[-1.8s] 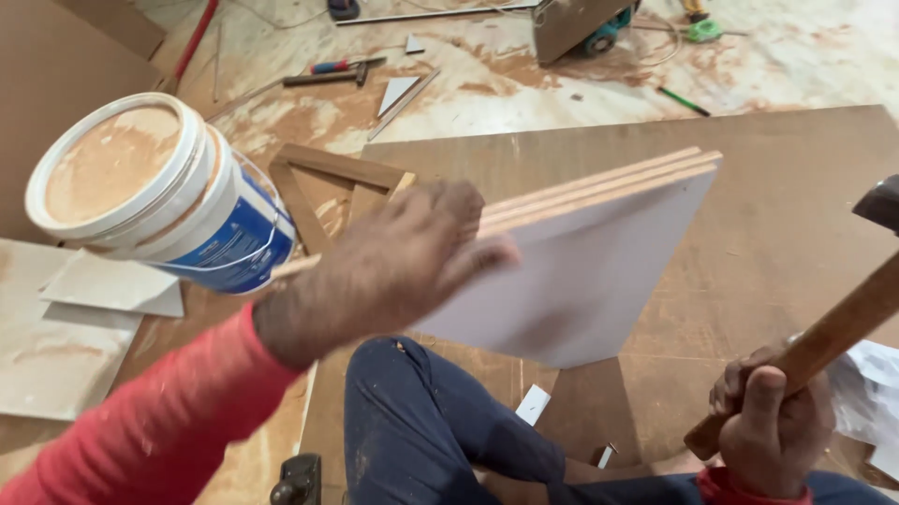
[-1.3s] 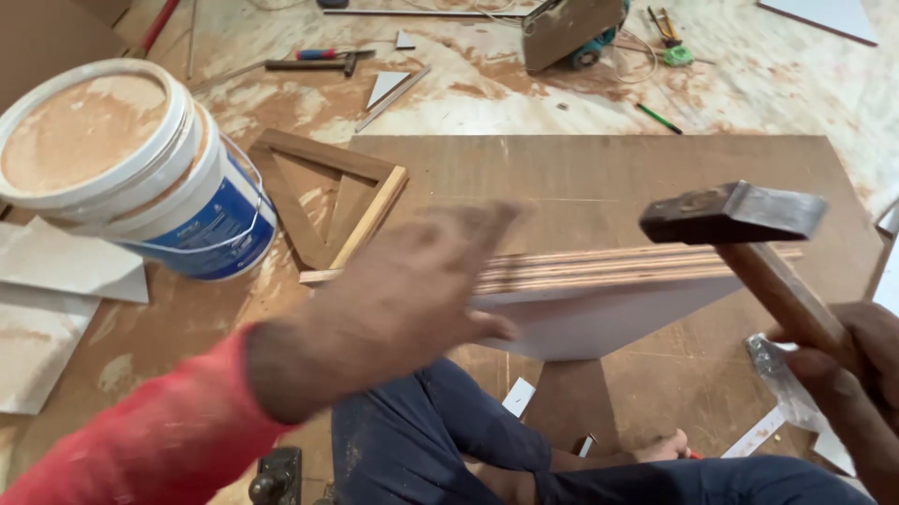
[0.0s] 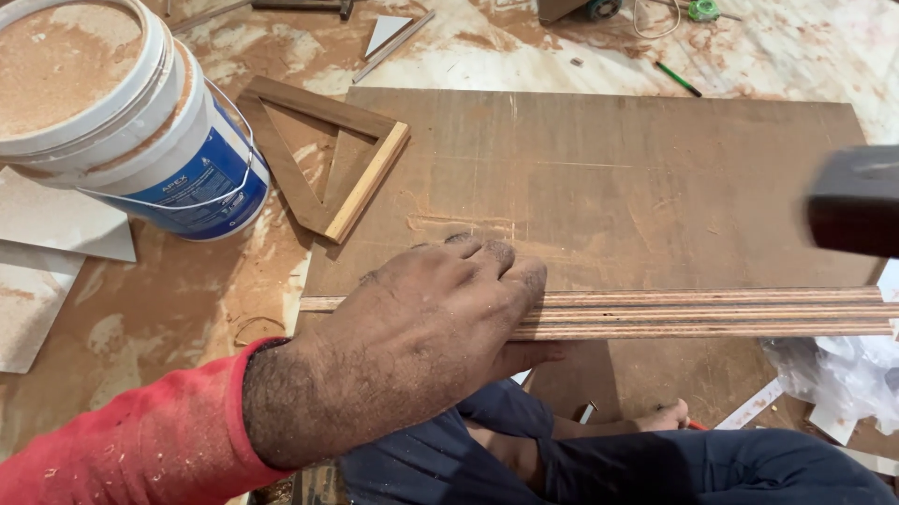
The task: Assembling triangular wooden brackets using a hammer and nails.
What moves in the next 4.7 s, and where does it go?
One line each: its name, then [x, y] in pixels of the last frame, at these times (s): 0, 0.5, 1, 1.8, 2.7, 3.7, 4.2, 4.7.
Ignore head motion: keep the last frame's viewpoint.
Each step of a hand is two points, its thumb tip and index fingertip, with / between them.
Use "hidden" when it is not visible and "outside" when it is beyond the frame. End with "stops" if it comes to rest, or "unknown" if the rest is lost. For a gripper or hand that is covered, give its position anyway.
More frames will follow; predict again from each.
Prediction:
white laminated triangular plywood bracket: [590, 316] [598, 318] [585, 321] [575, 328] [566, 321] [602, 331] [574, 338] [568, 315]
left hand: [548, 363]/[515, 288] [561, 362]/[517, 292] [516, 325]/[510, 303] [489, 350]/[517, 301] [503, 307]/[489, 290] [431, 351]/[399, 251] [446, 346]/[428, 263] [438, 319]/[420, 247]

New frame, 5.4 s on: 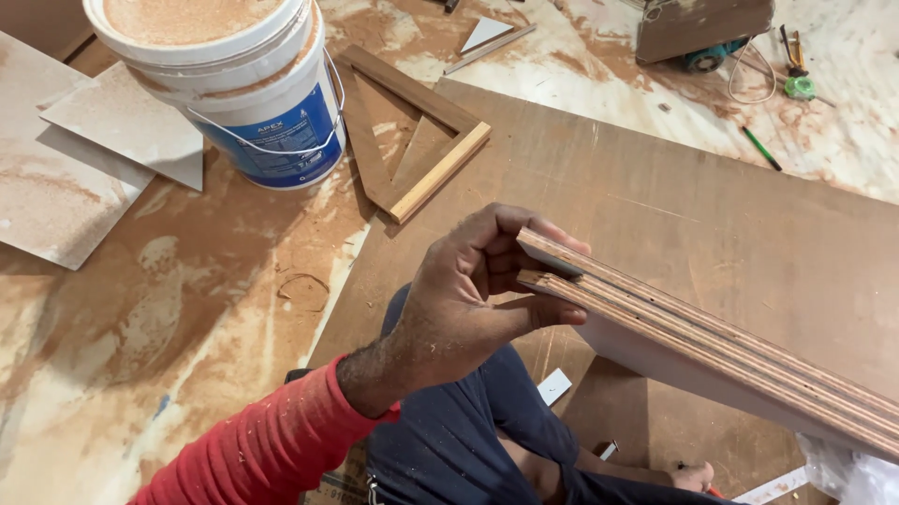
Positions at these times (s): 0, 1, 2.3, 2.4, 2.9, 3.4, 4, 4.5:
white laminated triangular plywood bracket: [716, 358] [715, 335] [702, 323] [696, 330] [708, 326] [711, 324] [694, 334] [688, 339]
wooden-handled hammer: hidden [776, 353] [737, 332] [735, 331] [736, 322] outside outside outside
left hand: [568, 311]/[560, 242] [553, 293]/[540, 231] [554, 290]/[540, 233] [557, 291]/[543, 235] [563, 297]/[549, 238] [524, 286]/[543, 248] [513, 290]/[531, 251] [504, 295]/[523, 254]
right hand: [764, 403]/[785, 375] [836, 427]/[861, 394] unknown

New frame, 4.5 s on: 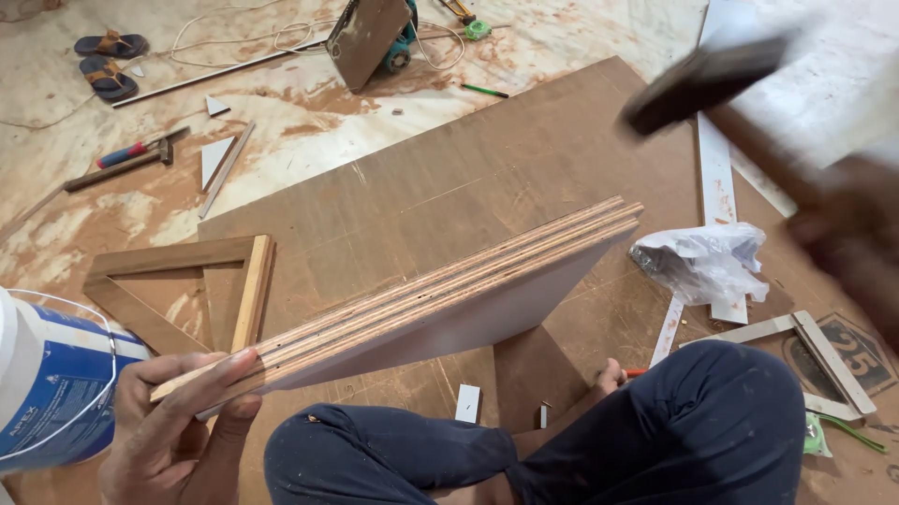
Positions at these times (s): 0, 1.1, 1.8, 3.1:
white laminated triangular plywood bracket: [442, 303] [491, 248] [498, 244] [460, 371]
wooden-handled hammer: [780, 168] [626, 212] [628, 211] [737, 238]
left hand: [258, 396]/[238, 355] [459, 237]/[464, 203] [564, 206]/[583, 163] [556, 353]/[541, 266]
right hand: [770, 242]/[764, 243] [580, 211]/[600, 196] [587, 225]/[605, 207] [747, 278]/[746, 267]

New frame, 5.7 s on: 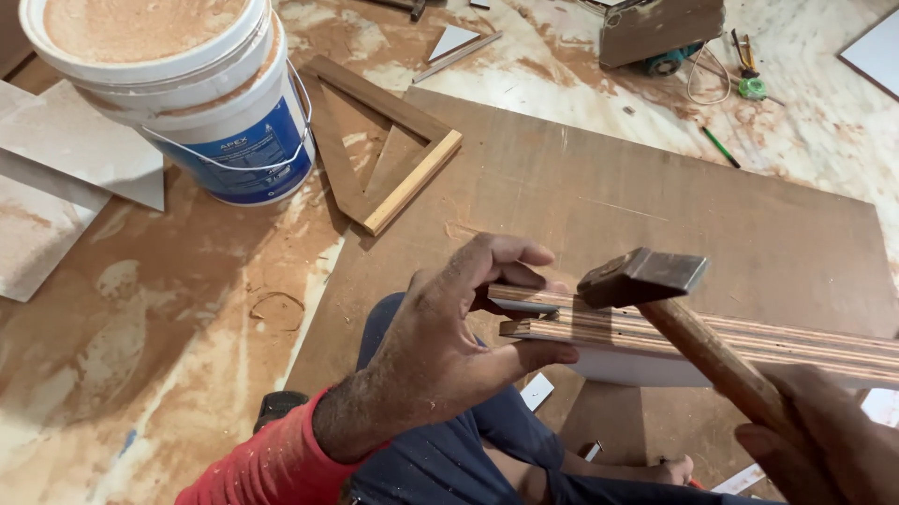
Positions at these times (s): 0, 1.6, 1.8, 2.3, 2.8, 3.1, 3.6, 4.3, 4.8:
white laminated triangular plywood bracket: [730, 351] [665, 369] [693, 315] [655, 230] [601, 255] [594, 268] [575, 274] [576, 284] [571, 285]
wooden-handled hammer: hidden outside outside outside [885, 331] [714, 351] [646, 328] [615, 340] [589, 335]
left hand: [568, 362]/[544, 258] [669, 397]/[666, 340] [668, 311]/[633, 264] [625, 290]/[646, 265] [565, 321]/[571, 304] [558, 322]/[566, 307] [522, 314]/[525, 296] [521, 313]/[523, 296] [477, 302]/[478, 281]

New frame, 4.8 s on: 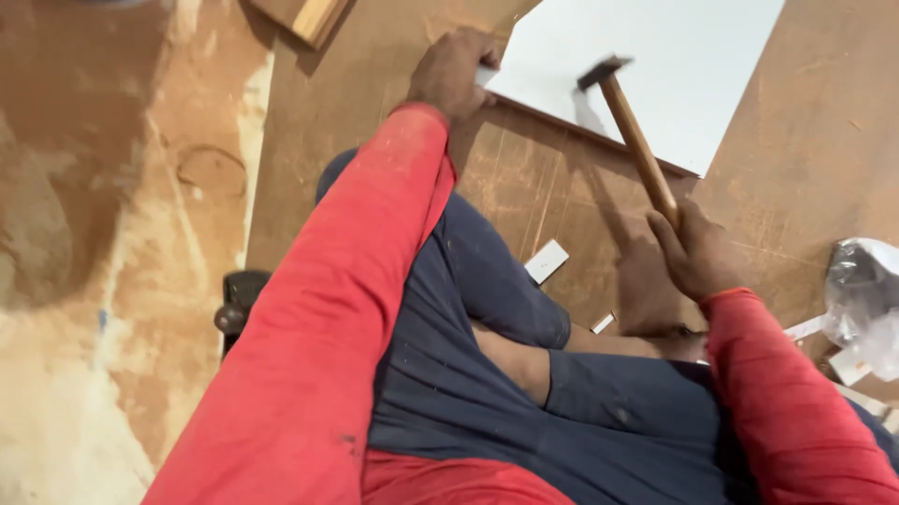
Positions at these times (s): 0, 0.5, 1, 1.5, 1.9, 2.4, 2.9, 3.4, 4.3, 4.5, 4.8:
white laminated triangular plywood bracket: [646, 59] [672, 61] [694, 35] [774, 6] [809, 160] [814, 139] [812, 134] [809, 130] [808, 129] [814, 128] [822, 120]
wooden-handled hammer: [649, 166] [640, 147] [896, 145] outside stops
left hand: [490, 95]/[490, 61] [506, 96]/[509, 61] [555, 115]/[571, 64] [695, 169]/[726, 160] [645, 240]/[694, 206] [476, 206]/[472, 156] [457, 159]/[459, 129] [457, 155]/[458, 127] [456, 153]/[459, 126] [455, 152]/[458, 124] [451, 148]/[452, 119]
right hand: [651, 218]/[669, 219] [636, 203]/[657, 196] [835, 206]/[885, 203] [796, 165]/[795, 159] [751, 177]/[723, 183] [784, 175]/[735, 177] [808, 161]/[739, 164] [807, 156]/[744, 160] [807, 155]/[745, 160] [816, 152]/[750, 156] [809, 156]/[754, 157]

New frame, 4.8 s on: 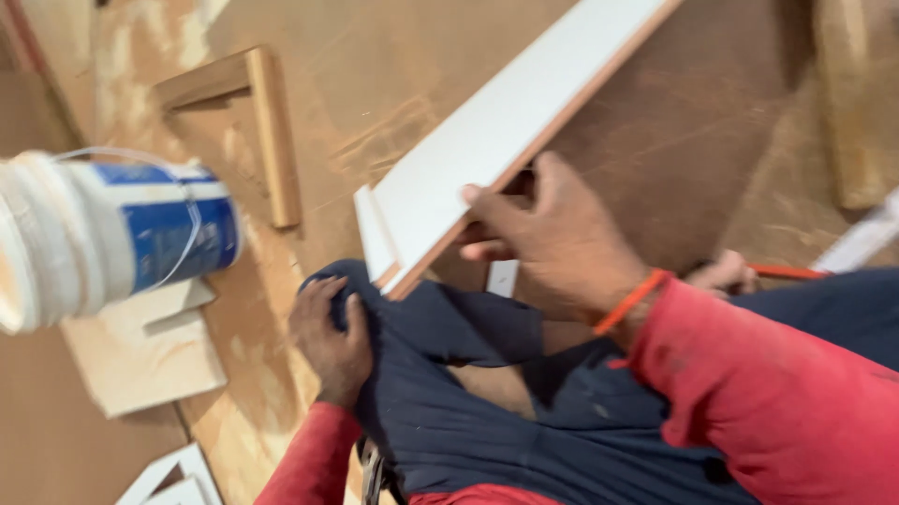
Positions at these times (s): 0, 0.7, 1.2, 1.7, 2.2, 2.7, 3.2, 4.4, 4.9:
white laminated triangular plywood bracket: [492, 126] [490, 128] [493, 130] [494, 132] [498, 130] [486, 130] [476, 159] [440, 189] [295, 286]
left hand: [353, 297]/[341, 281] [358, 298]/[346, 282] [360, 297]/[350, 283] [362, 298]/[350, 284] [363, 298]/[351, 286] [365, 300]/[355, 286] [364, 309]/[348, 295] [373, 257]/[376, 234] [186, 457]/[243, 397]
right hand: [469, 187]/[490, 181] [467, 173]/[489, 171] [472, 169]/[488, 159] [470, 168]/[489, 161] [470, 173]/[489, 163] [470, 180]/[487, 172] [513, 160]/[520, 176] [511, 227]/[502, 212] [522, 240]/[493, 212]

